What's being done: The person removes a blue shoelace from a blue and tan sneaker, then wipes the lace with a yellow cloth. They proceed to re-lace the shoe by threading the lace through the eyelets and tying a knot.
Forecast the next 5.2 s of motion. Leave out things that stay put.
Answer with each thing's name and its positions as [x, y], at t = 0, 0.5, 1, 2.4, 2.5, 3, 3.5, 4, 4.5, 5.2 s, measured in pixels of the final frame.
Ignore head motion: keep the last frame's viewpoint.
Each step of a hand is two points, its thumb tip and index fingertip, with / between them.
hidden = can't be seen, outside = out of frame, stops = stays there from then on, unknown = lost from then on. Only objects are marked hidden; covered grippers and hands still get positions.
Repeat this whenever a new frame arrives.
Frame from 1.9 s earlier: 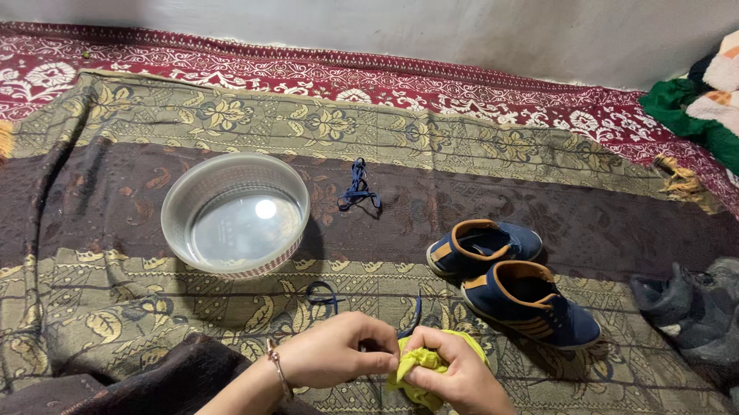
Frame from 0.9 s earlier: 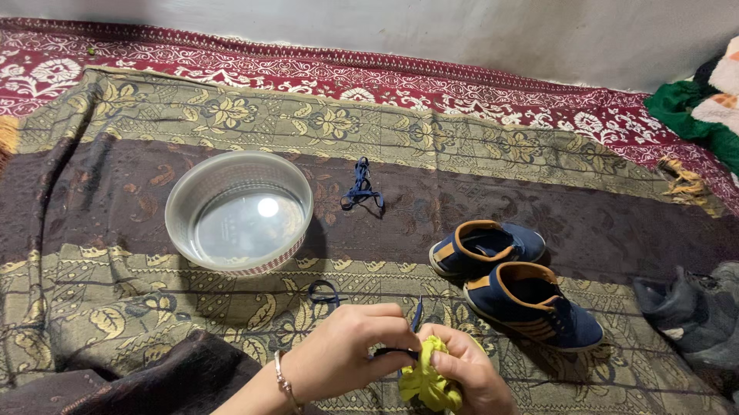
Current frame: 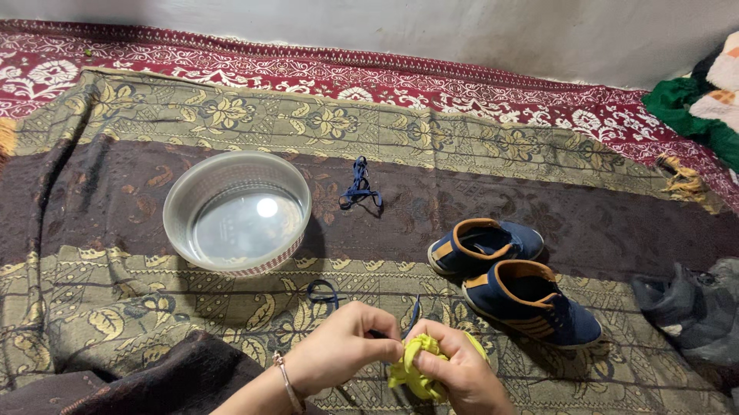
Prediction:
blue shoelace: [375, 333] [368, 301] [368, 332] [357, 368] [337, 314] [330, 315] [355, 311] [334, 313] [375, 340] [372, 326]
left hand: [399, 354]/[393, 362] [355, 295]/[355, 302] [371, 310]/[381, 303] [384, 315]/[399, 306] [401, 335]/[411, 332] [403, 348]/[402, 363] [354, 285]/[357, 298] [407, 339]/[410, 334] [390, 320]/[388, 335] [380, 314]/[382, 298]
right hand: [416, 352]/[410, 352] [434, 343]/[427, 338] [433, 348]/[426, 344] [432, 348]/[425, 345] [427, 351]/[418, 348] [417, 355]/[410, 352] [442, 344]/[434, 339] [428, 349]/[418, 346] [427, 348]/[419, 346] [430, 351]/[423, 350]

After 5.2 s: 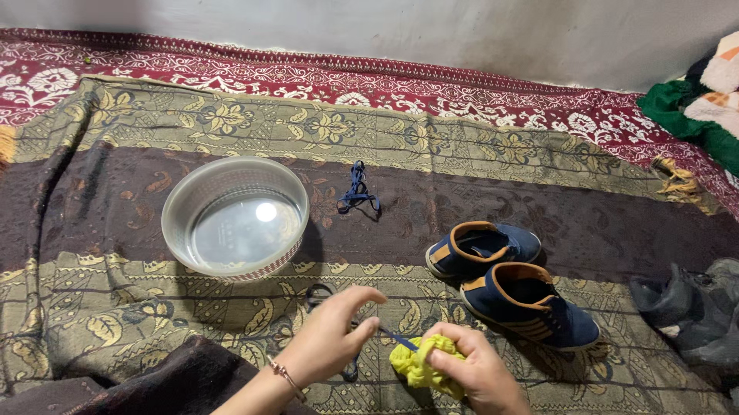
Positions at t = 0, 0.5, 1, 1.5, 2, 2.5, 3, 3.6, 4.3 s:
yellow cloth: [425, 364] [420, 368] [446, 364] [413, 343] [418, 354] [417, 343] [418, 341] stops
blue shoelace: [372, 330] [328, 320] [349, 340] [323, 303] [353, 345] [354, 344] [358, 348] [365, 343] [333, 320]
left hand: [379, 319]/[381, 302] [397, 348]/[393, 368] [368, 299]/[372, 315] [386, 323]/[385, 337] [380, 321]/[381, 335] [391, 316]/[384, 334] [383, 314]/[387, 328] [379, 311]/[384, 321] [395, 337]/[401, 342]
right hand: [430, 355]/[422, 354] [416, 361]/[410, 358] [461, 335]/[452, 332] [397, 339]/[392, 316] [421, 323]/[408, 329] [405, 338]/[402, 316] [440, 311]/[423, 308] [455, 315]/[442, 302] [414, 338]/[409, 321]

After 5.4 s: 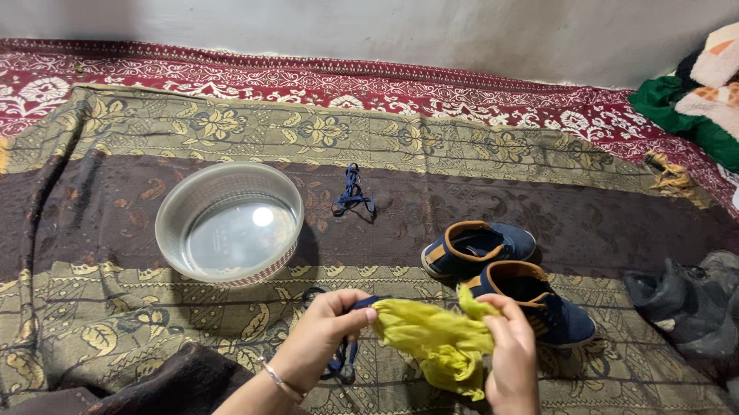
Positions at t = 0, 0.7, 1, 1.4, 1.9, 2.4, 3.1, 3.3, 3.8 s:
yellow cloth: [439, 340] [403, 353] [397, 355] [401, 324] [394, 322] [396, 326] [408, 352] [405, 357] [406, 358]
blue shoelace: [346, 346] [354, 322] [354, 322] [356, 339] [354, 343] [354, 340] [348, 357] [350, 363] [351, 352]
left hand: [375, 312]/[378, 312] [388, 327]/[387, 327] [383, 327]/[383, 324] [367, 297]/[378, 297] [367, 299]/[373, 294] [362, 302]/[366, 297] [380, 324]/[386, 311] [382, 324]/[384, 319] [375, 310]/[376, 312]
right hand: [487, 309]/[476, 294] [405, 336]/[404, 338] [396, 350]/[385, 342] [440, 311]/[410, 299] [428, 328]/[411, 307] [404, 329]/[403, 297] [394, 329]/[379, 316] [396, 331]/[379, 322] [394, 330]/[375, 321]

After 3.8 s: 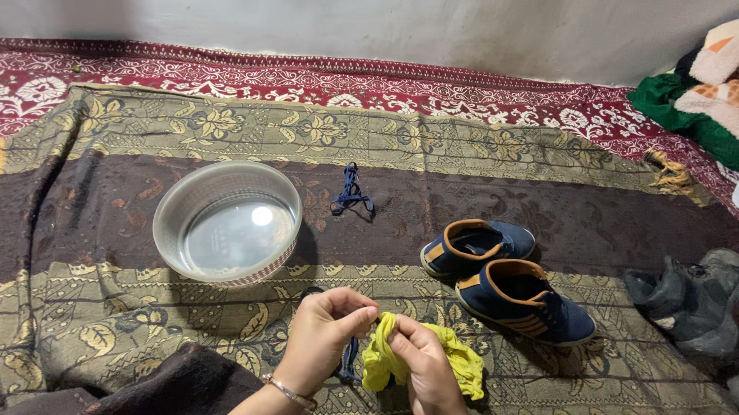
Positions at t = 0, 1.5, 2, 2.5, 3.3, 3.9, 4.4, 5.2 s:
yellow cloth: [404, 357] [411, 361] [410, 363] [413, 367] [409, 368] [407, 368] [423, 364] [417, 370]
blue shoelace: [349, 352] [336, 327] [332, 328] [333, 329] [325, 325] [352, 362] [344, 327] [364, 354]
left hand: [373, 309]/[374, 311] [335, 273]/[339, 272] [317, 263]/[320, 261] [312, 260]/[315, 256] [394, 342]/[398, 332] [378, 319]/[370, 336] [325, 272]/[307, 293] [390, 338]/[393, 359]
right hand: [392, 329]/[373, 320] [397, 324]/[383, 331] [390, 338]/[384, 343] [429, 340]/[410, 343] [418, 334]/[398, 343] [406, 338]/[393, 350] [437, 328]/[423, 335] [410, 343]/[396, 360]

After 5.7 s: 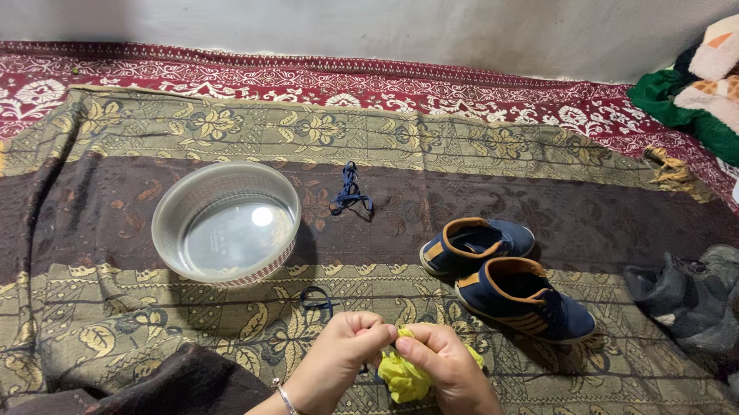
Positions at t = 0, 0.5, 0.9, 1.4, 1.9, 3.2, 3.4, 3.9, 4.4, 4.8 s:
yellow cloth: [409, 369] [416, 367] [423, 367] [416, 371] [410, 373] [412, 371] [411, 372] [416, 366] [426, 363] [427, 365]
blue shoelace: [329, 314] [334, 320] [347, 334] [346, 352] [354, 368] [328, 329] [329, 328] [352, 343] [342, 334] [356, 347]
left hand: [394, 328]/[375, 353] [326, 270]/[318, 292] [352, 309]/[339, 328] [386, 346]/[401, 355] [390, 325]/[378, 348] [395, 338]/[390, 363] [393, 332]/[388, 356] [362, 292]/[344, 321] [317, 264]/[305, 291] [346, 322]/[343, 334]
right hand: [403, 344]/[389, 356] [419, 340]/[408, 351] [435, 339]/[416, 347] [406, 346]/[400, 360] [401, 343]/[383, 346] [402, 342]/[391, 355] [398, 339]/[388, 354] [412, 338]/[407, 350] [432, 334]/[425, 350] [435, 338]/[418, 348]

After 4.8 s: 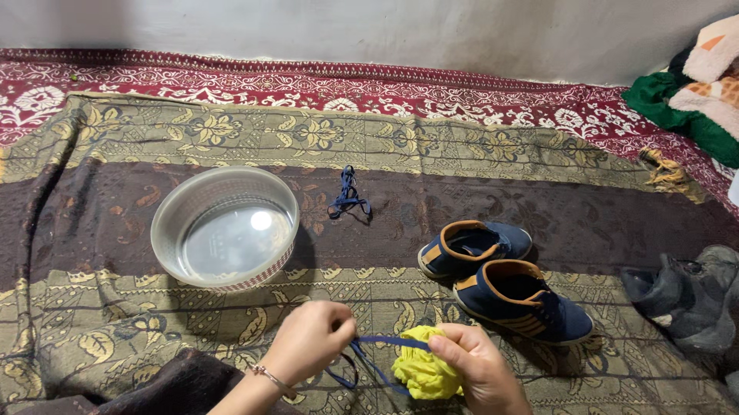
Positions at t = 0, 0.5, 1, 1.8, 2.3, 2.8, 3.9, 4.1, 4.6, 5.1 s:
yellow cloth: [427, 365] [422, 368] [413, 370] [430, 365] [415, 367] [411, 372] [418, 366] [425, 367] [435, 364] [432, 366]
blue shoelace: [356, 348] [338, 329] [366, 351] [343, 339] [365, 354] [370, 363] [347, 344] [342, 341] [335, 336] [350, 342]
left hand: [346, 323]/[343, 335] [404, 343]/[400, 369] [376, 308]/[365, 339] [314, 264]/[308, 287] [374, 321]/[392, 311] [389, 329]/[377, 347] [360, 298]/[349, 313] [348, 288]/[345, 299] [327, 269]/[324, 283] [356, 311]/[362, 309]
right hand: [435, 339]/[418, 349] [416, 349]/[403, 355] [406, 348]/[404, 361] [439, 342]/[423, 352] [401, 347]/[404, 361] [404, 346]/[393, 354] [415, 346]/[406, 351] [422, 345]/[415, 351] [442, 339]/[430, 342] [437, 344]/[425, 342]

